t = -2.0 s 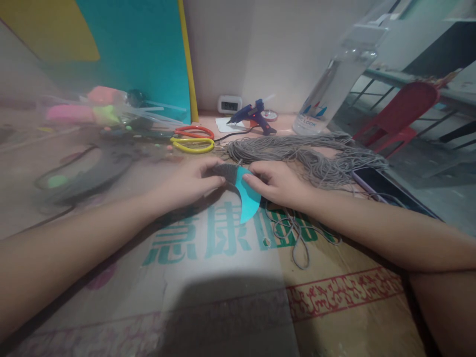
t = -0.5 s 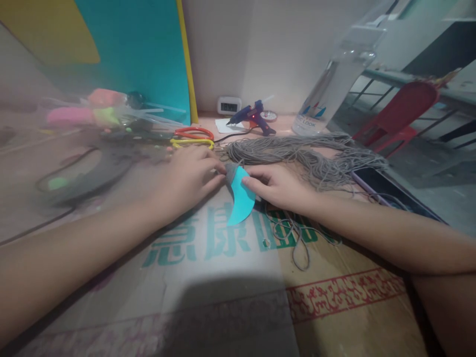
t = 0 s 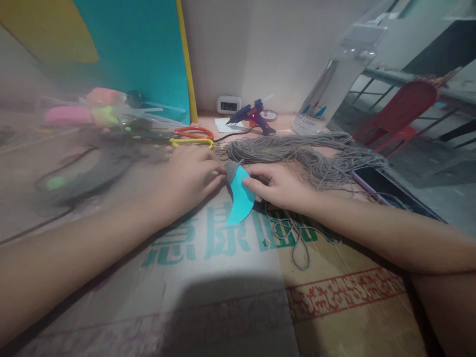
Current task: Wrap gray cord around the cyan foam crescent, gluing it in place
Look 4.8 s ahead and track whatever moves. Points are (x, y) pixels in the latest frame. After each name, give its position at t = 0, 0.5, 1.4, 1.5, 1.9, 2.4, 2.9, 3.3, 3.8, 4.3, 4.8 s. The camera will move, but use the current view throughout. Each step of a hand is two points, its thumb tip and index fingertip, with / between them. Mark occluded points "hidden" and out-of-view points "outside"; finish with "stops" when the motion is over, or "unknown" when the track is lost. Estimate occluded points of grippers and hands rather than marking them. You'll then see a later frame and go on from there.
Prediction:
right hand: (244, 182)/(241, 188) (240, 192)/(245, 199) (249, 173)/(254, 183) unknown

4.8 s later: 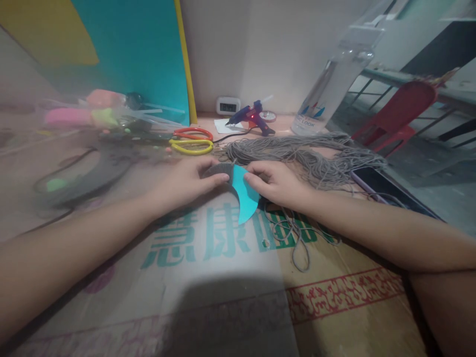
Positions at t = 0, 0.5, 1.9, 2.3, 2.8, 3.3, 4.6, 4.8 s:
cyan foam crescent partly wrapped in gray cord: (238, 180) (238, 179) (243, 167) (240, 172) stops
left hand: (229, 176)/(223, 178) (227, 173)/(221, 176) (224, 168)/(223, 174) (228, 174)/(228, 167) (227, 173)/(226, 168) (222, 173)/(222, 172) (227, 171)/(226, 170) (226, 170)/(228, 167)
right hand: (245, 177)/(248, 185) (245, 177)/(249, 186) (254, 165)/(260, 177) (249, 170)/(256, 182) stops

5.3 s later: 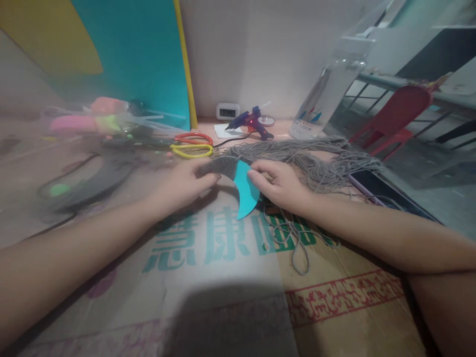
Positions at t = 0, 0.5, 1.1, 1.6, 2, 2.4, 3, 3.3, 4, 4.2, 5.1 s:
left hand: (220, 176)/(220, 178) (214, 165)/(215, 171) (222, 171)/(222, 175) (229, 179)/(227, 174) (227, 176)/(226, 169) (228, 178)/(227, 173) (227, 176)/(226, 176) (226, 176)/(225, 176) (226, 178)/(223, 176) (227, 177)/(224, 175) (226, 176)/(225, 172)
right hand: (250, 173)/(257, 184) (256, 168)/(258, 180) (253, 171)/(257, 182) (247, 174)/(253, 184) (243, 177)/(248, 185) (244, 176)/(250, 185) (244, 177)/(250, 186) (243, 179)/(250, 188) (243, 180)/(250, 188) (242, 180)/(250, 188) (240, 184)/(246, 191)

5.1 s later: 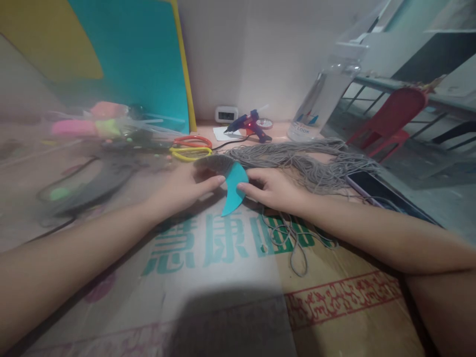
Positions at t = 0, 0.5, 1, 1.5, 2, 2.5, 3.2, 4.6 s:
cyan foam crescent partly wrapped in gray cord: (233, 178) (231, 178) (231, 179) (231, 180) (231, 180) (231, 183) stops
left hand: (224, 179)/(224, 174) (223, 178)/(222, 178) (226, 181)/(226, 184) (225, 179)/(222, 187) (225, 180)/(222, 186) (225, 177)/(223, 174) (227, 179)/(223, 176) (226, 181)/(221, 189)

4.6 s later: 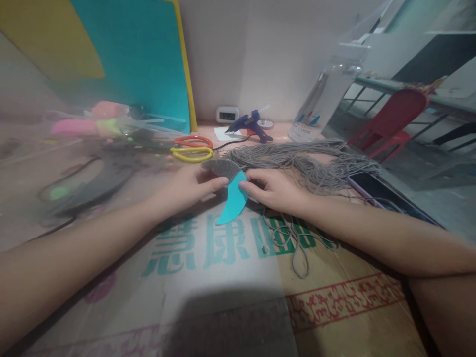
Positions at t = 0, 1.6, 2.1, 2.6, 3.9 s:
left hand: (227, 181)/(222, 189) (219, 170)/(217, 172) (221, 170)/(218, 169) (223, 173)/(219, 178) (227, 186)/(223, 198)

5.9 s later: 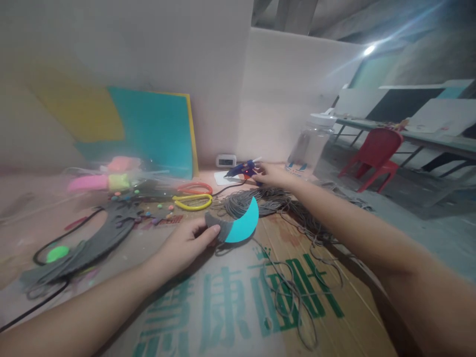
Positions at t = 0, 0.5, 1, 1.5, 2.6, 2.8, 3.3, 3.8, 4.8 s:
cyan foam crescent partly wrapped in gray cord: (236, 231) (237, 232) (231, 224) (232, 218) stops
blue hot glue gun: (245, 170) (249, 163) (288, 204) (274, 240) (272, 238) (272, 238) (271, 238) (272, 237) (272, 234)
left hand: (221, 227)/(214, 243) (221, 227)/(214, 243) (216, 220)/(210, 241) (213, 216)/(205, 238) (218, 220)/(205, 237) stops
right hand: (252, 180)/(252, 171) (247, 175)/(246, 177) (272, 214)/(268, 213) (262, 251)/(260, 240) (258, 246)/(255, 234) (257, 246)/(256, 233) (257, 246)/(256, 233) (258, 245)/(257, 235) (259, 242)/(272, 241)

